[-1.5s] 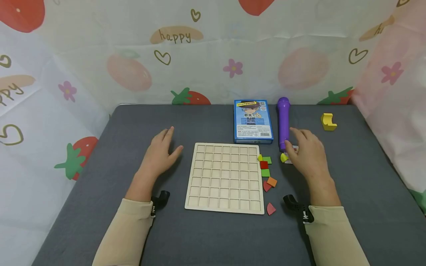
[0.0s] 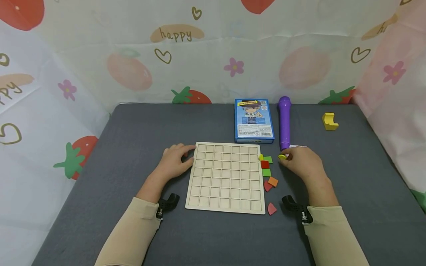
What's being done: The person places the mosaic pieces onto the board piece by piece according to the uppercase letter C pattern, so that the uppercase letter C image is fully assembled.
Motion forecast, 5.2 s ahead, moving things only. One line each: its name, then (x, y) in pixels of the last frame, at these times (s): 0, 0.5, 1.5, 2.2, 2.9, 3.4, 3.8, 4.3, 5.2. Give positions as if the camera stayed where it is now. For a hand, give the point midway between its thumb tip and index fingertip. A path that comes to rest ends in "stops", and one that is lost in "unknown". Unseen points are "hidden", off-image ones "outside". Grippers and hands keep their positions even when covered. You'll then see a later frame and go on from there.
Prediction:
yellow quarter-circle tile: (282, 157) (276, 152) (253, 147) (234, 157) stops
red square tile: (265, 165) (265, 165) (265, 165) (265, 165) (265, 165) (265, 165) (265, 164) (265, 156) (230, 151)
right hand: (274, 157) (272, 152) (246, 145) (229, 158) (232, 153) (256, 146) (260, 160) (257, 156) (228, 151)

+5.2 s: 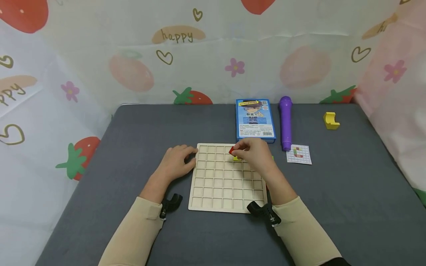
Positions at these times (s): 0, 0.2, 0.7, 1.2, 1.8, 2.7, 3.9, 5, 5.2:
yellow quarter-circle tile: (263, 156) (263, 156) (263, 156) (263, 154) (265, 152) (239, 145) (218, 160) stops
right hand: (230, 151) (225, 154) (224, 156) (237, 149) (256, 150) (233, 142) (216, 158) (259, 153) (264, 159)

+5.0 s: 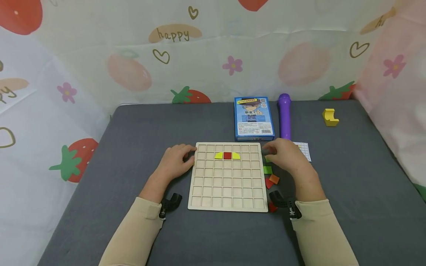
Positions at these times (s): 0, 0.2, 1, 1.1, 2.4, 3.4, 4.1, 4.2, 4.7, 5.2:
green square tile: (268, 160) (269, 159) (240, 153) (233, 156) (218, 164) stops
green square tile: (268, 170) (268, 170) (268, 170) (268, 170) (268, 170) (261, 161) (218, 177) (216, 176) (218, 172) (218, 172)
right hand: (258, 152) (263, 157) (236, 153) (230, 157) (246, 159) (254, 162) (214, 175) (214, 175) (222, 165) (257, 170)

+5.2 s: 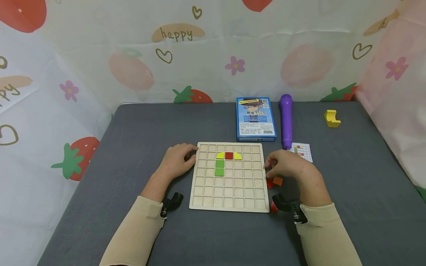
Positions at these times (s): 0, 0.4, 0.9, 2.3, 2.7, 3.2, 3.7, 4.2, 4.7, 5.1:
red quarter-circle tile: (270, 184) (269, 176) (268, 162) (218, 181) stops
orange square tile: (278, 181) (278, 181) (278, 181) (278, 181) (278, 181) (278, 174) (278, 172) (250, 171) (229, 184) (228, 182)
right hand: (259, 170) (263, 174) (262, 162) (217, 181) (228, 172) (272, 167) (271, 169) (244, 169) (226, 182) (226, 181)

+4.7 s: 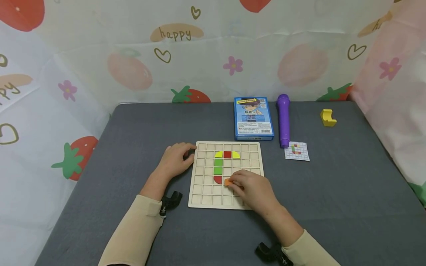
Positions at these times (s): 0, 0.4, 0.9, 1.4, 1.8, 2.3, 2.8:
red quarter-circle tile: (272, 205) (272, 205) (272, 205) (274, 193) (281, 185) (283, 189) (251, 182)
right hand: (225, 180) (224, 180) (255, 176) (265, 192) (275, 187) (274, 187) (245, 181)

